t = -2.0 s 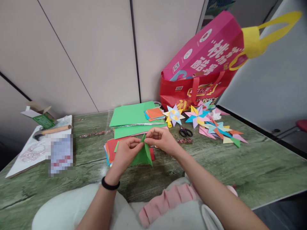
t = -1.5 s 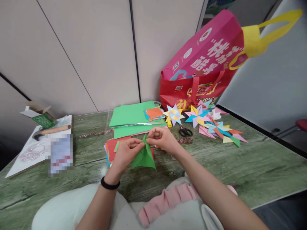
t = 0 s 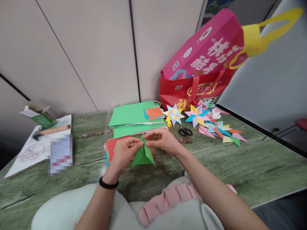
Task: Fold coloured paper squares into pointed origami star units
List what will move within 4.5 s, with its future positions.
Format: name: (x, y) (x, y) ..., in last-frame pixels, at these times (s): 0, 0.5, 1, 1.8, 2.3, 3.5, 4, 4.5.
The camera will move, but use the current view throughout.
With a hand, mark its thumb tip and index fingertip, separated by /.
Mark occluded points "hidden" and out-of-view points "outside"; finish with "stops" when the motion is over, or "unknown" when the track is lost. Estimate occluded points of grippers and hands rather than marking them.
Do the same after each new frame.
left hand: (146, 143)/(143, 144) (148, 146)/(143, 148) (149, 148)/(142, 150) (148, 147)/(142, 150) (149, 149)/(142, 150) (151, 150)/(143, 152) (145, 143)/(141, 144) (145, 144)/(143, 143)
right hand: (145, 146)/(144, 139) (145, 146)/(143, 140) (145, 147)/(142, 141) (146, 153)/(141, 145) (144, 142)/(144, 138) (144, 136)/(148, 142) (141, 146)/(144, 144) (141, 146)/(146, 144)

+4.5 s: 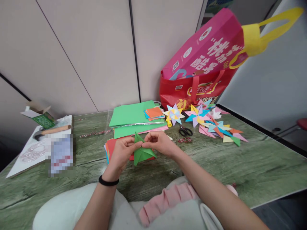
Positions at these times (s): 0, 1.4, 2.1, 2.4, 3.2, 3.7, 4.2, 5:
green folded origami paper: (142, 151) (150, 155) (145, 151) (141, 147) (134, 143) (133, 142) (138, 145) (144, 152)
left hand: (145, 144)/(143, 143) (152, 146)/(147, 150) (146, 142)/(143, 143) (142, 138)/(139, 140) (135, 135)/(130, 138) (132, 134)/(128, 137) (138, 138)/(136, 140) (146, 144)/(144, 136)
right hand: (141, 146)/(146, 144) (145, 139)/(144, 139) (145, 140)/(146, 142) (146, 141)/(146, 142) (149, 141)/(148, 144) (149, 140)/(149, 143) (145, 137)/(145, 137) (144, 138)/(144, 140)

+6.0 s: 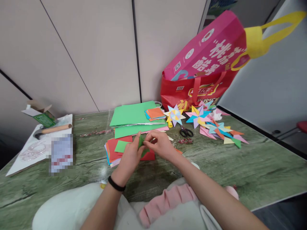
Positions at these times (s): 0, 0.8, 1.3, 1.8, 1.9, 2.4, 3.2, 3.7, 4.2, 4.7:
green folded origami paper: (143, 146) (143, 146) (146, 148) (147, 156) (148, 158) (145, 149) (144, 147) (145, 146) (144, 148) (144, 152)
left hand: (144, 146)/(141, 133) (150, 148)/(148, 145) (152, 148)/(147, 154) (156, 152)/(153, 161) (156, 152)/(154, 162) (149, 142)/(148, 144) (143, 139)/(141, 138) (143, 139)/(142, 138) (142, 139)/(141, 140) (147, 142)/(147, 146)
right hand: (145, 142)/(147, 145) (144, 139)/(146, 140) (145, 138)/(147, 140) (146, 138)/(146, 137) (146, 138)/(147, 138) (146, 139)/(149, 136) (146, 140)/(143, 139) (145, 141)/(143, 137) (144, 144)/(142, 139) (143, 145)/(147, 140)

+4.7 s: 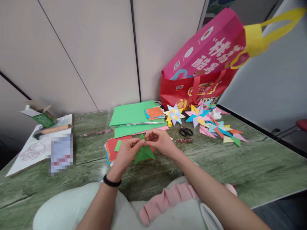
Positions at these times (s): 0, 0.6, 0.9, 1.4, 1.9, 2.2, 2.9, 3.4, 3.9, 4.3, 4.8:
green folded origami paper: (144, 151) (141, 142) (142, 142) (142, 142) (142, 143) (142, 143) (142, 142) (144, 153) (145, 155) (142, 151) (140, 148)
left hand: (146, 141)/(146, 146) (140, 143)/(141, 144) (141, 144)/(142, 147) (141, 144)/(140, 149) (141, 144)/(140, 150) (141, 144)/(140, 150) (142, 144)/(140, 150) (147, 145)/(145, 154) (149, 144)/(146, 151) (146, 142)/(144, 144) (144, 142)/(143, 141)
right hand: (142, 144)/(146, 139) (146, 140)/(145, 140) (147, 139)/(145, 141) (147, 140)/(144, 142) (147, 140)/(143, 142) (147, 140)/(144, 143) (145, 141)/(145, 137) (145, 142)/(146, 136) (145, 138)/(148, 136) (144, 143)/(145, 142) (147, 145)/(144, 144)

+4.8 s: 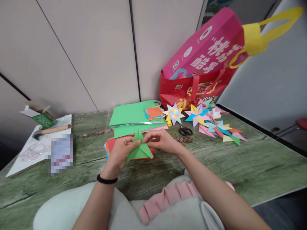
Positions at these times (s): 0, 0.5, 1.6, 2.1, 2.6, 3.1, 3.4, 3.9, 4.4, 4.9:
green folded origami paper: (140, 148) (138, 143) (143, 133) (143, 132) (143, 133) (143, 135) (144, 135) (148, 140) (149, 141) (144, 140)
left hand: (144, 142)/(143, 141) (144, 141)/(144, 140) (143, 139)/(141, 135) (143, 139)/(139, 129) (148, 142)/(147, 140) (153, 145)/(153, 141) (156, 147)/(155, 139) (157, 148)/(153, 154) (157, 150)/(157, 159) (154, 144)/(154, 151)
right hand: (146, 145)/(144, 143) (144, 145)/(145, 141) (147, 137)/(147, 134) (146, 139)/(146, 134) (145, 139)/(148, 134) (147, 132)/(150, 136) (147, 131)/(150, 135) (143, 140)/(145, 139) (140, 141)/(150, 145) (142, 139)/(148, 142)

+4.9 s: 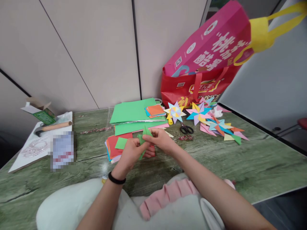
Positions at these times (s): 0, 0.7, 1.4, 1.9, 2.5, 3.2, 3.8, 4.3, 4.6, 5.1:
green folded origami paper: (145, 137) (147, 133) (146, 134) (141, 135) (143, 139) (145, 137) (143, 138) (143, 142) (142, 142) (140, 141)
left hand: (155, 141)/(155, 149) (154, 145)/(149, 147) (151, 142)/(152, 133) (151, 145)/(147, 135) (144, 140)/(142, 130) (146, 138)/(143, 132) (142, 138)/(134, 119) unknown
right hand: (143, 137)/(149, 139) (150, 127)/(153, 132) (150, 128)/(148, 126) (144, 138)/(142, 131) (147, 139)/(141, 131) (147, 129)/(148, 136) (149, 130)/(149, 130) (152, 132)/(144, 132) (149, 136)/(144, 133) (146, 138)/(144, 134)

